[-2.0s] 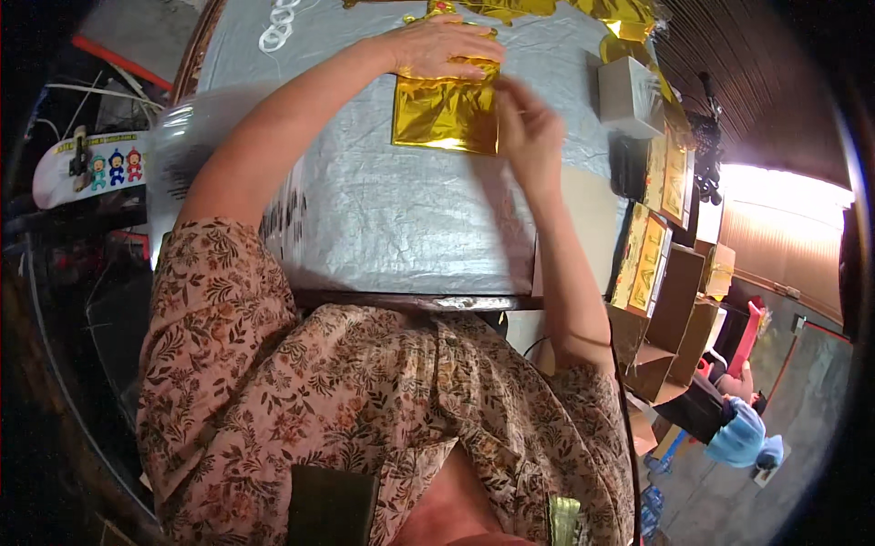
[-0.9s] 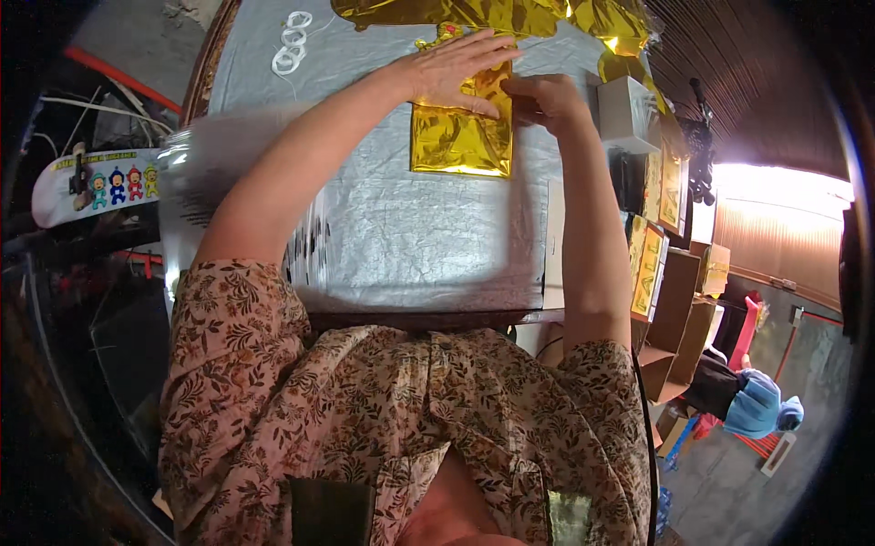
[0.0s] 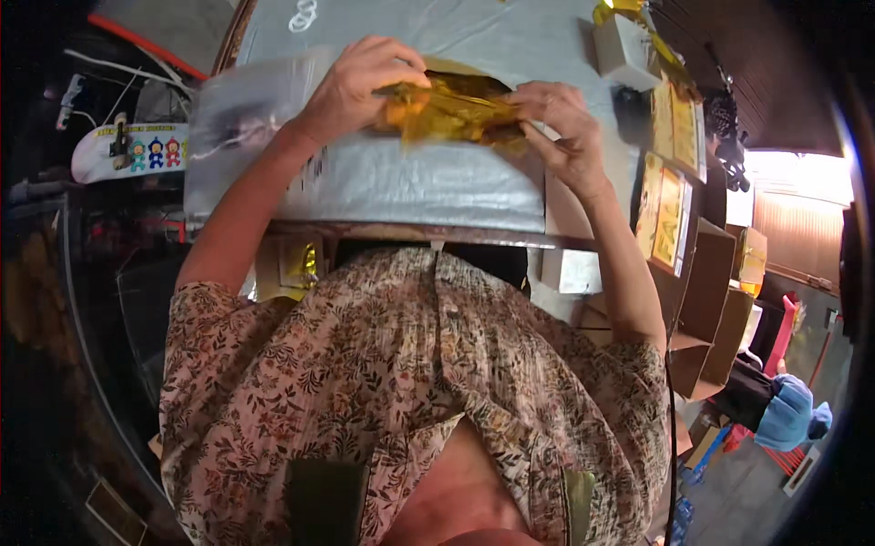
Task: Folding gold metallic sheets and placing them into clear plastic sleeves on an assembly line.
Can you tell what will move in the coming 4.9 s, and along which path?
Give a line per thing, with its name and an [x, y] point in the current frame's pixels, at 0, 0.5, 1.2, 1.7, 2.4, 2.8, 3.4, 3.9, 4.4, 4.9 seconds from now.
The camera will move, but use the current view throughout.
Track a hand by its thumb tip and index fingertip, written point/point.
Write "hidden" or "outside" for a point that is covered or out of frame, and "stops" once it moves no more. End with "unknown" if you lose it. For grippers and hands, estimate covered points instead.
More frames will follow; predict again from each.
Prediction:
gold foil sheet: [451, 106] [454, 140] [453, 145] [456, 144] [456, 124] [457, 113] [454, 113] [460, 114] [458, 136] [455, 135]
left hand: [410, 93]/[419, 82] [395, 145]/[409, 136] [395, 148]/[411, 143] [400, 141]/[409, 128] [404, 153]/[406, 146] [413, 144]/[397, 141] [413, 141]/[397, 141] [410, 141]/[397, 134] [449, 219]/[463, 149] [461, 201]/[462, 186]
right hand: [522, 126]/[517, 112] [507, 165]/[496, 154] [513, 165]/[507, 146] [511, 165]/[507, 151] [511, 162]/[508, 147] [505, 151]/[510, 146] [503, 148]/[507, 145] [507, 162]/[510, 156] [499, 173]/[494, 156] [496, 174]/[495, 161]

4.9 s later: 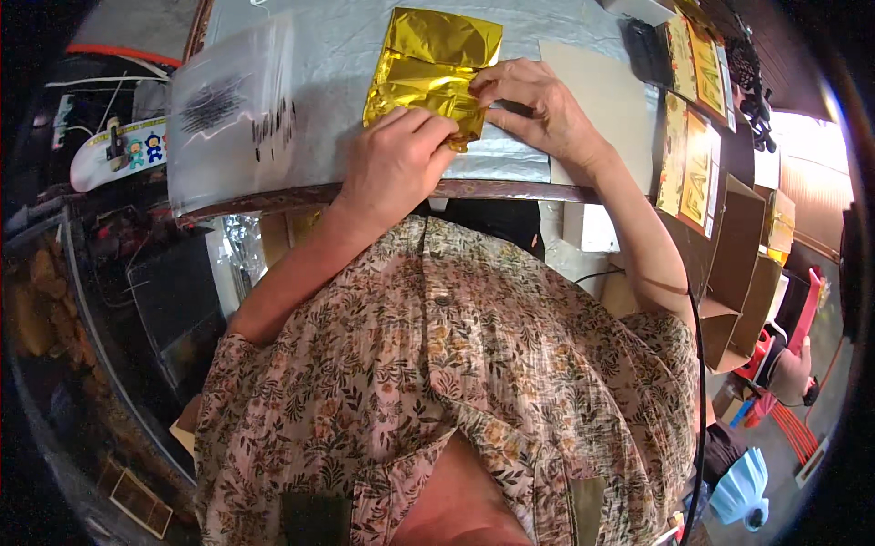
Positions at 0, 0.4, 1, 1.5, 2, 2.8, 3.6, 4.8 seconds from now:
gold foil sheet: [435, 74] [438, 63] [439, 66] [440, 59] [441, 60] [450, 63] [441, 66] [445, 73]
left hand: [449, 147]/[448, 130] [450, 110]/[435, 107] [438, 116]/[409, 127] [446, 140]/[441, 122] [434, 127]/[431, 122] [423, 76]/[426, 78] [402, 108]/[382, 106] [438, 57]/[413, 30]
right hand: [490, 114]/[487, 99] [488, 110]/[489, 101] [482, 106]/[491, 103] [481, 107]/[491, 105] [484, 103]/[488, 97] [491, 117]/[491, 107] [498, 109]/[503, 110] [492, 110]/[507, 110]

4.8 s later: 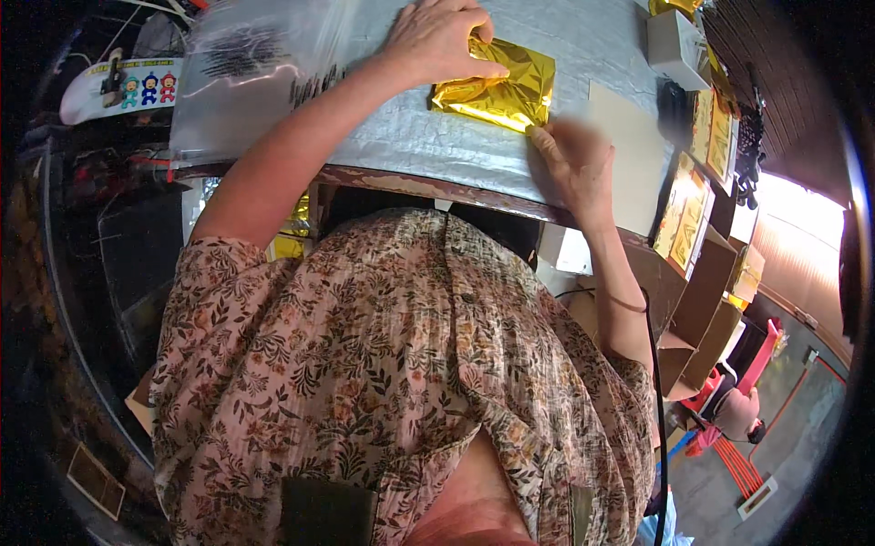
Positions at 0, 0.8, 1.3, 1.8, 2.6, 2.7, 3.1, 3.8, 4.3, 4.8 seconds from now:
gold foil sheet: [500, 86] [495, 84] [493, 76] [498, 81] [498, 83] [496, 83] [494, 83] [500, 81] [517, 78] [539, 83]
left hand: [499, 69]/[484, 35] [492, 64]/[480, 39] [462, 107]/[438, 20] [476, 106]/[491, 30] [471, 107]/[494, 50] [471, 108]/[495, 50] [474, 106]/[491, 50] [473, 102]/[494, 47] [474, 96]/[463, 94] [504, 55]/[524, 48]
right hand: [534, 132]/[544, 134] [479, 149]/[505, 83] [480, 148]/[507, 85] [483, 144]/[507, 86] [487, 126]/[519, 70] [492, 106]/[537, 59] [491, 99]/[531, 58] [519, 128]/[502, 103] [508, 124]/[505, 99] [573, 108]/[562, 97]

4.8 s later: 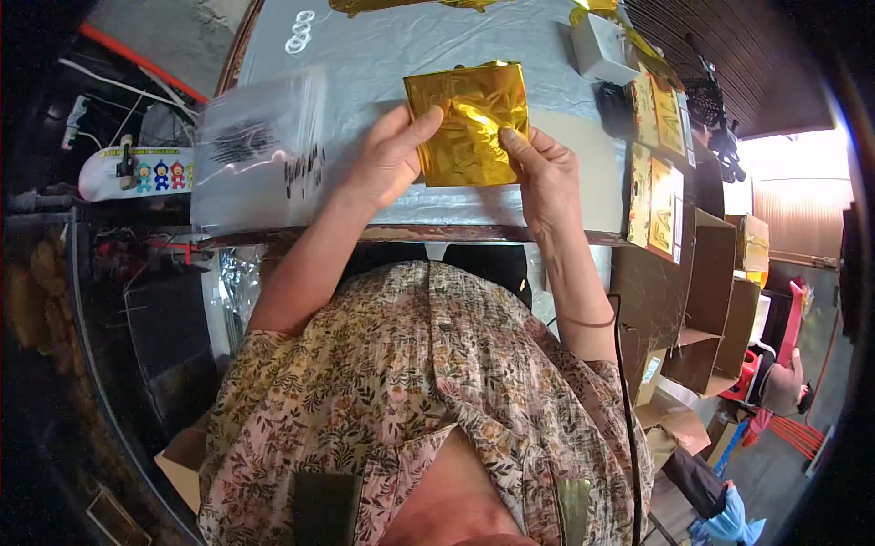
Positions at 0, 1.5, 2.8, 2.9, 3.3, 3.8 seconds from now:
gold foil sheet: [470, 124] [480, 158] [707, 209] [707, 213] [646, 166] [614, 140]
beige cardboard backing card: [591, 167] [591, 167] [570, 176] [567, 173] [502, 154] [509, 117]
left hand: [431, 111]/[454, 99] [456, 125]/[466, 122] [544, 185]/[529, 119] [531, 191]/[523, 117] [461, 152]/[437, 89] [473, 146]/[465, 124]
right hand: [504, 136]/[495, 130] [539, 116]/[530, 118] [709, 252]/[705, 238] [708, 256]/[703, 240] [662, 213]/[657, 199] [633, 175]/[624, 169]

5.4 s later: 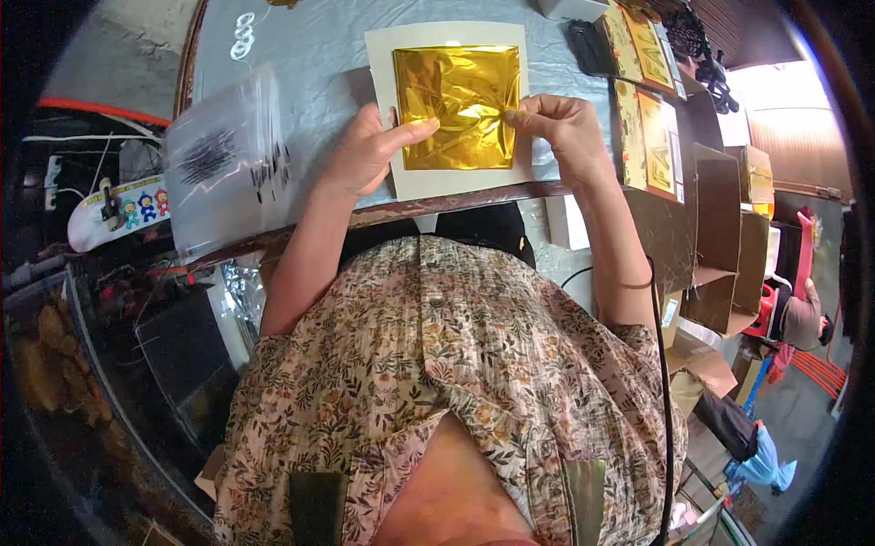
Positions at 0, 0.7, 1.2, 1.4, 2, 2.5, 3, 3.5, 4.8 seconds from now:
gold foil sheet: [458, 108] [458, 113] [453, 113] [456, 109] [478, 86] [489, 79] [497, 86] [492, 86] [469, 117]
beige cardboard backing card: [453, 109] [456, 120] [448, 117] [449, 115] [470, 90] [484, 85] [486, 90] [473, 132] [463, 118]
small white ribbon coil: [241, 51] [241, 51] [241, 51] [241, 51] [241, 51] [246, 40] [418, 57] [443, 101] hidden
left hand: [430, 125]/[438, 104] [431, 133]/[435, 114] [432, 143]/[432, 113] [424, 134]/[429, 116] [236, 59]/[228, 67] [231, 42]/[233, 49] [388, 57]/[379, 52] [409, 79]/[419, 60] [415, 146]/[418, 120]
right hand: [505, 118]/[509, 121] [509, 113]/[504, 113] [501, 110]/[495, 110] [500, 111]/[494, 110] [520, 96]/[511, 88] [531, 89]/[523, 81] [543, 101]/[531, 88] [535, 113]/[524, 99] [522, 128]/[515, 120]

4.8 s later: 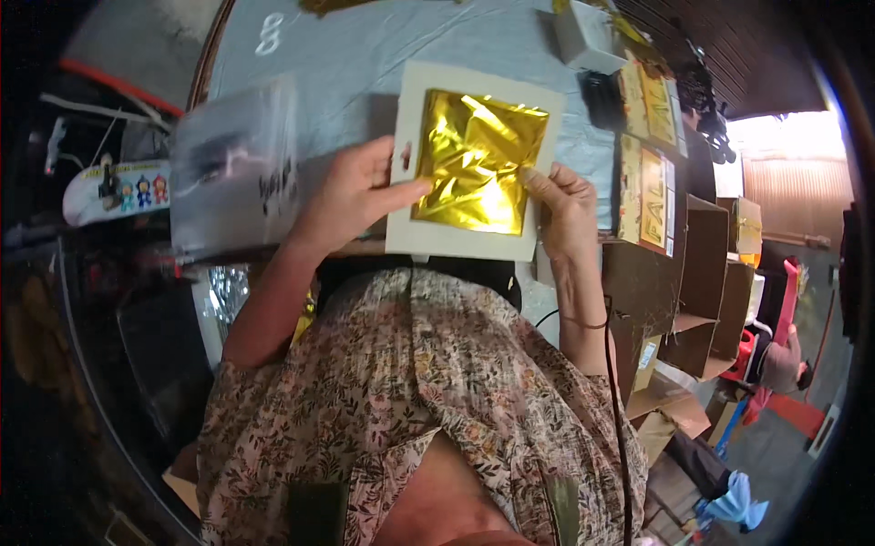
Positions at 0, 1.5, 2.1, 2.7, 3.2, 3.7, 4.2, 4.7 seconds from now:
gold foil sheet: [479, 162] [522, 195] [531, 170] [522, 136] [517, 138] [539, 135] [553, 146] [533, 157]
beige cardboard backing card: [473, 162] [528, 196] [519, 173] [510, 143] [506, 145] [527, 141] [544, 151] [527, 160]
clear plastic sleeve: hidden hidden [239, 179] [238, 182] [240, 181] [229, 173] [380, 121] [394, 133]
left hand: [424, 186]/[429, 159] [519, 116]/[531, 109] [282, 148]/[287, 133] [234, 196]/[224, 181] [240, 202]/[231, 193] [207, 146]/[208, 146] [419, 91]/[399, 92] [412, 140]/[394, 126]
right hand: [526, 177]/[521, 168] [567, 201]/[561, 193] [570, 187]/[565, 178] [559, 160]/[551, 148] [555, 159]/[543, 147] [573, 156]/[564, 148] [587, 166]/[581, 159] [572, 165]/[565, 166]

